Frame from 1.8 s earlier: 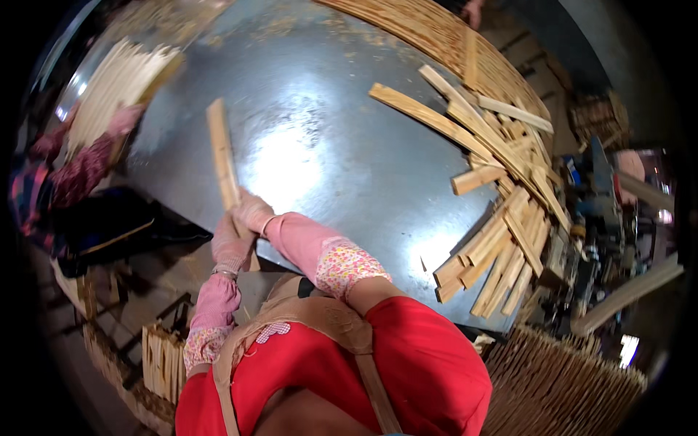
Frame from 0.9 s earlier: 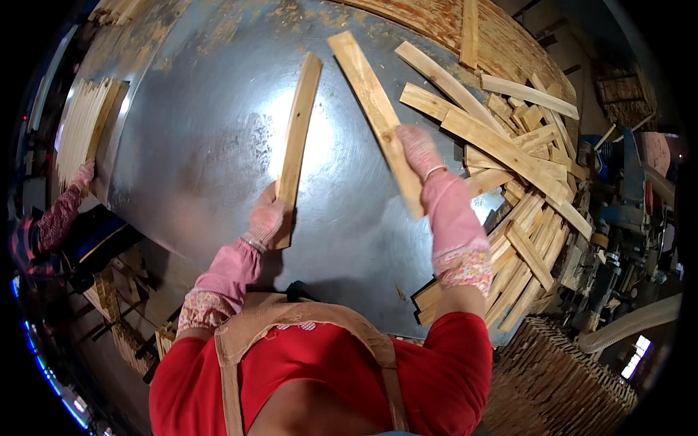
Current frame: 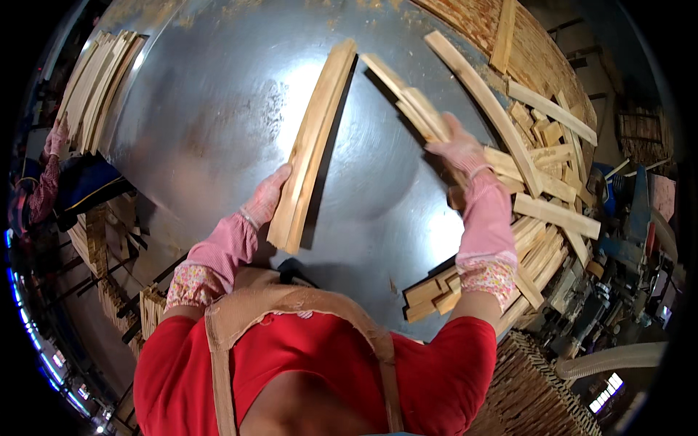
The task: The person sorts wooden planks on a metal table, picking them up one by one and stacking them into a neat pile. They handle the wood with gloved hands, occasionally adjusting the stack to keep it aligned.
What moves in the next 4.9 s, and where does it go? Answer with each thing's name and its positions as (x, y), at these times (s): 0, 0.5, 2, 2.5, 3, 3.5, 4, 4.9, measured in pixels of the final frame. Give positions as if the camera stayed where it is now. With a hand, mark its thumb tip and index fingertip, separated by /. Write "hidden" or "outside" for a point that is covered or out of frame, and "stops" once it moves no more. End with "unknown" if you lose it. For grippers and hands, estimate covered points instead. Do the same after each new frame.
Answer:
stack of wooden planks: (312, 142) (270, 168) (237, 140) (242, 126) (242, 115) stops
wooden plank: (321, 142) (276, 169) hidden hidden hidden hidden hidden hidden
wooden plank: (401, 96) (315, 207) hidden hidden hidden hidden hidden hidden
wooden plank: (436, 125) (386, 168) hidden hidden hidden hidden hidden hidden
wooden plank: (431, 140) (368, 240) (306, 172) (261, 134) hidden hidden hidden hidden
wooden plank: (556, 216) (556, 216) (556, 216) (417, 136) (370, 133) (302, 105) (273, 72) outside
wooden plank: hidden hidden (522, 229) (497, 175) (400, 129) (354, 168) (363, 88) (417, 50)
wooden plank: (489, 106) (489, 106) (489, 106) (489, 106) (489, 106) (489, 106) (489, 106) (422, 67)
left hand: (290, 165)/(304, 174) (261, 170)/(286, 189) (234, 204)/(216, 167) (228, 210)/(213, 177) (344, 176)/(346, 166) (268, 153)/(277, 146) (255, 121)/(272, 123) outside
right hand: (431, 147)/(447, 118) (381, 155)/(379, 155) (311, 172)/(316, 163) (399, 140)/(442, 126) (399, 137)/(416, 119) (381, 160)/(368, 141) (402, 80)/(381, 68) (423, 139)/(452, 112)

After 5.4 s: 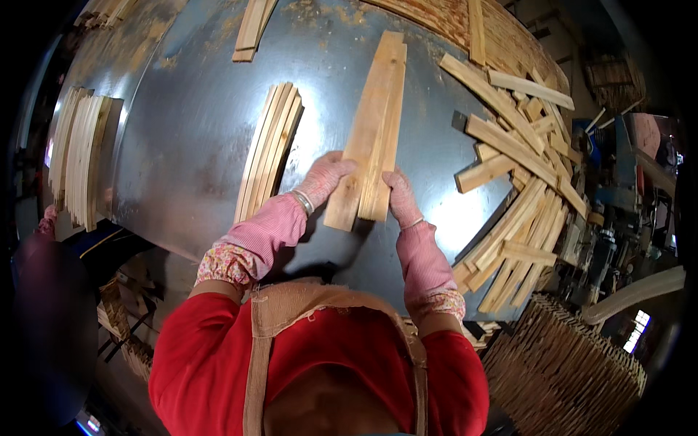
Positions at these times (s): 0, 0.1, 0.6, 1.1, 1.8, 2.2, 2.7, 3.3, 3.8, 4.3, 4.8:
stack of wooden planks: (268, 153) (268, 153) (277, 159) (279, 161) (273, 166) (273, 166) (273, 166) (273, 166) (267, 174) (275, 170) (269, 170)
wooden plank: (365, 131) (346, 148) (298, 172) hidden hidden hidden hidden hidden hidden hidden hidden
wooden plank: (387, 136) (381, 143) (295, 160) hidden hidden hidden hidden hidden hidden hidden hidden
wooden plank: hidden hidden (513, 150) (498, 146) (429, 204) (392, 93) (414, 6) stops
wooden plank: hidden hidden hidden hidden (428, 210) (421, 203) (421, 203) (351, 184) (304, 172) (284, 175) hidden
wooden plank: hidden hidden (491, 175) (473, 173) (413, 227) (412, 227) (411, 219) (414, 231) (406, 221) (296, 179) hidden
wooden plank: hidden hidden (568, 196) (568, 196) (568, 196) (568, 196) (568, 196) (568, 196) (568, 196) (568, 196) (391, 154)
left hand: (354, 163)/(350, 160) (334, 180)/(322, 169) (267, 241)/(244, 214) (307, 207)/(295, 175) (359, 249)/(360, 222) (366, 160)/(353, 141) (421, 172)/(411, 141) (324, 243)/(309, 230) (270, 227)/(243, 202) (272, 235)/(243, 206) (371, 202)/(371, 197)
right hand: (384, 174)/(376, 164) (380, 184)/(374, 173) (287, 240)/(292, 212) (502, 149)/(507, 179) (409, 233)/(418, 230) (406, 233)/(416, 225) (404, 232)/(414, 225) (415, 235)/(408, 231) (419, 218)/(392, 214) (323, 187)/(334, 160) (409, 136)/(406, 140)

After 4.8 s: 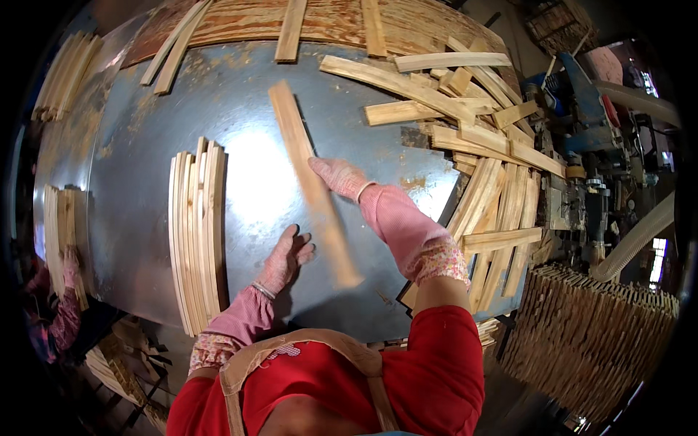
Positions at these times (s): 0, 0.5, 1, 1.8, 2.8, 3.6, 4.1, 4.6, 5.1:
stack of wooden planks: (197, 234) (197, 234) (195, 234) (188, 257) stops
wooden plank: (313, 183) (301, 198) (235, 227) hidden hidden hidden hidden hidden hidden
wooden plank: (398, 84) (398, 84) (373, 159) (260, 174) hidden hidden hidden hidden hidden
wooden plank: (414, 111) (407, 113) (408, 170) (295, 217) (262, 190) (288, 87) (288, 164) (284, 213) (191, 242)
left hand: (293, 240)/(300, 233) (293, 251)/(293, 247) (221, 291)/(211, 274) (265, 276)/(248, 249) (263, 241)/(270, 224) (275, 265)/(280, 278) (274, 261)/(283, 263) (276, 262)/(275, 254) (184, 295)/(184, 285)
right hand: (312, 162)/(318, 165) (431, 96)/(422, 111) (405, 161)/(405, 157) (285, 232)/(297, 216) (281, 266)/(280, 268) (301, 162)/(305, 160) (302, 221)/(306, 219) (287, 281)/(293, 279) (276, 272)/(285, 283)

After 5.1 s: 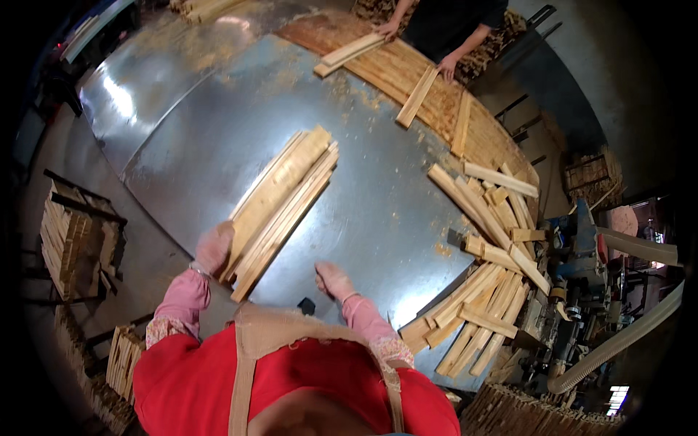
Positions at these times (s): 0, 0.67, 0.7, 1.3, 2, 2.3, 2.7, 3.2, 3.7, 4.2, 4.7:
stack of wooden planks: (286, 218) (274, 208) (274, 208) (359, 91) (273, 216) (276, 213) (270, 207) (259, 223) (275, 210) (271, 194) (271, 194)
wooden plank: (270, 196) (209, 182) stops
wooden plank: hidden hidden hidden hidden (299, 221) (298, 216) (315, 222) (236, 181) (198, 190) stops
wooden plank: hidden hidden hidden hidden hidden hidden hidden hidden hidden (277, 172) (219, 174)
left hand: (230, 231)/(230, 226) (255, 182)/(244, 171) (266, 183)/(255, 171) (313, 92)/(300, 49) (226, 244)/(233, 231) (240, 232)/(239, 218) (273, 246)/(272, 232) (225, 192)/(221, 171) (251, 229)/(234, 201) (254, 231)/(249, 213) (186, 209)/(183, 195)
right hand: (318, 263)/(317, 277) (317, 228)/(325, 226) (316, 220)/(325, 218) (342, 126)/(378, 107) (284, 269)/(296, 248) (292, 250)/(302, 239) (318, 227)/(326, 223) (314, 192)/(326, 169) (317, 169)/(329, 153) (336, 145)/(335, 147) (332, 212)/(341, 194)

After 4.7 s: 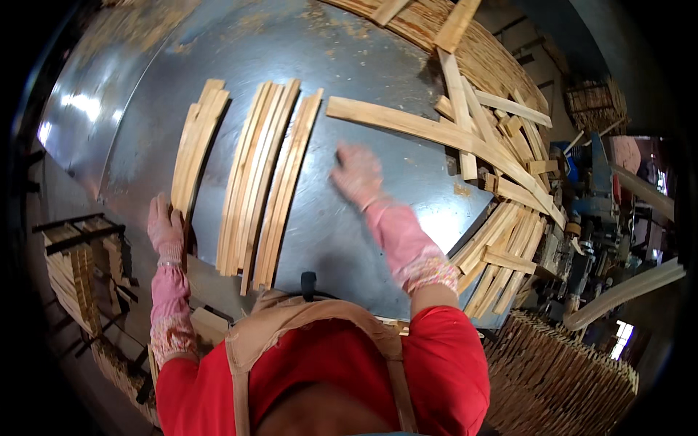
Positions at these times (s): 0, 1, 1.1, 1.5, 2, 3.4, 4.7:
wooden plank: (196, 158) (185, 179) stops
wooden plank: (404, 122) (348, 158) (335, 158) (305, 161) (333, 165) (336, 165) (329, 192)
wooden plank: hidden (387, 108) (376, 105) (362, 150) (335, 166) (336, 165) (348, 187)
wooden plank: hidden (509, 163) (509, 163) (488, 183) (470, 191) stops
wooden plank: (458, 114) (458, 114) (458, 114) (458, 114) (458, 114) (454, 109) (346, 190)
left hand: (172, 210)/(164, 195) (339, 210)/(339, 202) (320, 210)/(315, 203) (275, 227)/(273, 219) (339, 231)/(319, 217) (338, 233)/(317, 217) (324, 220)/(320, 205)
right hand: (335, 169)/(341, 145) (442, 131)/(442, 114) (425, 129)/(424, 112) (398, 212)/(400, 185) (371, 198)/(374, 180) (427, 161)/(447, 147) (350, 242)/(347, 215)

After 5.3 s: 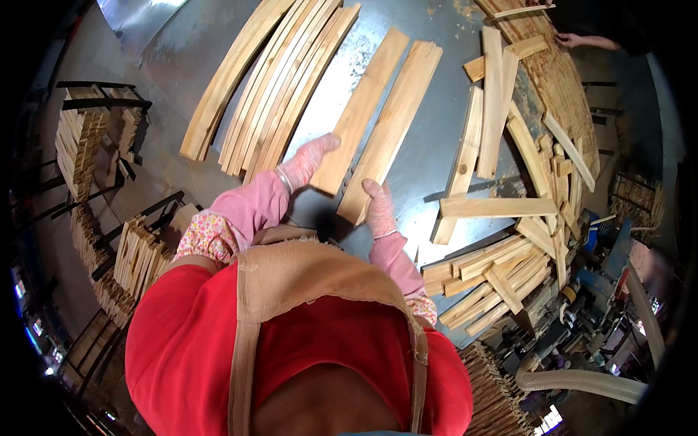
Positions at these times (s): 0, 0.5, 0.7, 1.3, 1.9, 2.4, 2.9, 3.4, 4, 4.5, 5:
stack of wooden planks: (289, 87) (289, 87) (289, 87) (289, 87) (289, 87) (289, 87) (289, 87) (303, 69) (298, 71) (288, 82) (298, 84)
wooden plank: (360, 111) (385, 117) (383, 110) outside outside outside hidden hidden hidden hidden hidden
wooden plank: (397, 133) (399, 120) (400, 116) outside outside outside hidden hidden hidden hidden hidden
wooden plank: (498, 207) (498, 207) (498, 207) (490, 172) (449, 140) (401, 87) outside stops
wooden plank: (388, 131) (393, 118) (395, 113) outside outside outside hidden hidden hidden hidden hidden
knotted wooden plank: (462, 163) (462, 163) (462, 163) (462, 163) (462, 163) (442, 137) (363, 109) (336, 71) (327, 74) (319, 85) hidden
wooden plank: (491, 101) (491, 101) (491, 101) (491, 101) (491, 101) (491, 101) (491, 101) (461, 62) (426, 67) (356, 77) (338, 83)
wooden plank: (506, 93) (506, 93) (506, 93) (506, 93) (506, 93) (506, 93) (506, 93) (506, 93) (487, 80) (431, 41) outside
wooden plank: (513, 54) (513, 54) (513, 54) (513, 54) (513, 54) (513, 54) (513, 54) (513, 54) (513, 54) (513, 54) (489, 21)
left hand: (340, 142)/(352, 141) (349, 172)/(361, 161) (362, 186)/(364, 176) outside (409, 188)/(409, 179) (360, 159)/(353, 157) outside (318, 124)/(324, 91) (367, 125)/(363, 122) (300, 169)/(292, 162) (295, 181)/(287, 173)
right hand: (366, 181)/(366, 166) (360, 174)/(362, 164) (368, 164)/(370, 154) (434, 186)/(464, 184) (417, 174)/(418, 163) (424, 194)/(447, 185) (337, 145)/(348, 131) (412, 109)/(438, 106) (458, 126)/(466, 124) (414, 73)/(415, 65) (454, 4)/outside

